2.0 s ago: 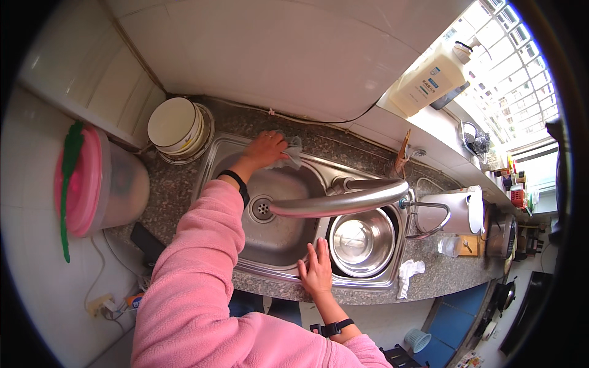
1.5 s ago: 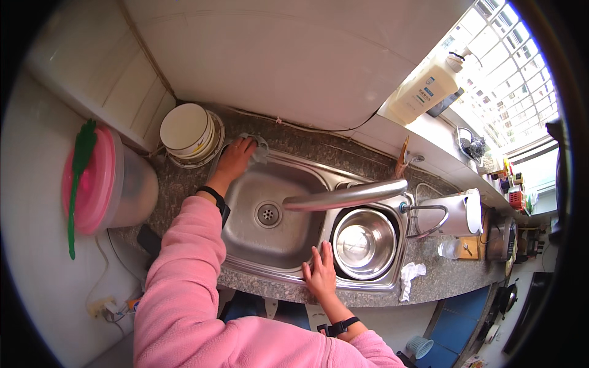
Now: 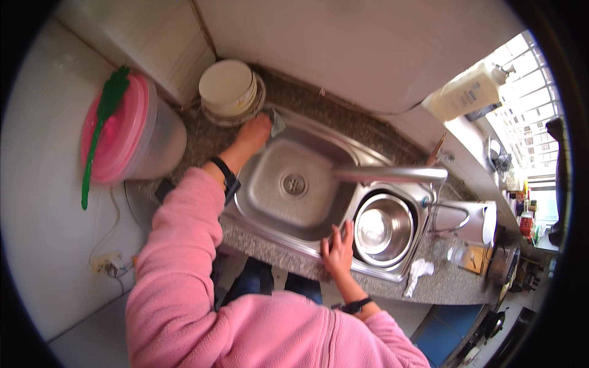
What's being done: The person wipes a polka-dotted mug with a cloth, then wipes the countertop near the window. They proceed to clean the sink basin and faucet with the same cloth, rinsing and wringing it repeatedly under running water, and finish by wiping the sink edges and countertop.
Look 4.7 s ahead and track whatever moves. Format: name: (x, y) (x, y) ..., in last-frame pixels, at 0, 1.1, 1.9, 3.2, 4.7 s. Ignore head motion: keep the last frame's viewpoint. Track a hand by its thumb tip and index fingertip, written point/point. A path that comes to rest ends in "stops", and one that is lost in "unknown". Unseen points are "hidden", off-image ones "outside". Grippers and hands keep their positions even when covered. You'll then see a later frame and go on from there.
light blue-grey cleaning cloth: (273, 122) (287, 232) (229, 214) (220, 142) (292, 236)
left hand: (261, 131)/(263, 126) (275, 244)/(284, 233) (212, 227)/(212, 207) (235, 151)/(230, 134) (284, 219)/(288, 221)
right hand: (326, 241)/(335, 228) (329, 237)/(337, 223) (334, 237)/(345, 224) (332, 238)/(341, 226) (306, 243)/(303, 245)

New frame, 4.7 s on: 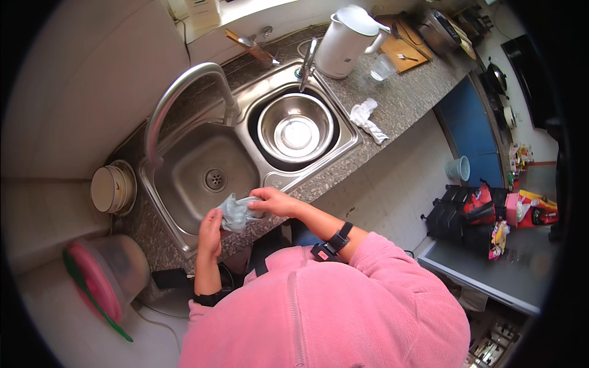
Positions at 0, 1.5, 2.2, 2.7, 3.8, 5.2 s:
light blue-grey cleaning cloth: (237, 213) (209, 229) (173, 199) (199, 227) (195, 195) (259, 193)
left hand: (219, 210)/(226, 208) (212, 232)/(203, 233) (172, 194)/(165, 174) (209, 230)/(202, 232) (203, 198)/(197, 192) (261, 195)/(264, 189)
right hand: (247, 206)/(250, 209) (273, 185)/(269, 169) (273, 187)/(270, 173) stops

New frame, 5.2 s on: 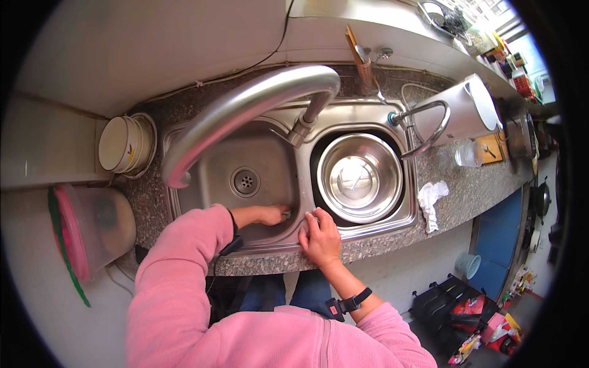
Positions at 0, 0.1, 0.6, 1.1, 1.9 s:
light blue-grey cleaning cloth: (284, 214) (268, 218) (273, 189) (285, 154) hidden
left hand: (286, 218)/(291, 212) (270, 220)/(274, 216) (269, 197)/(278, 192) (280, 145)/(284, 144) (280, 137)/(277, 130)

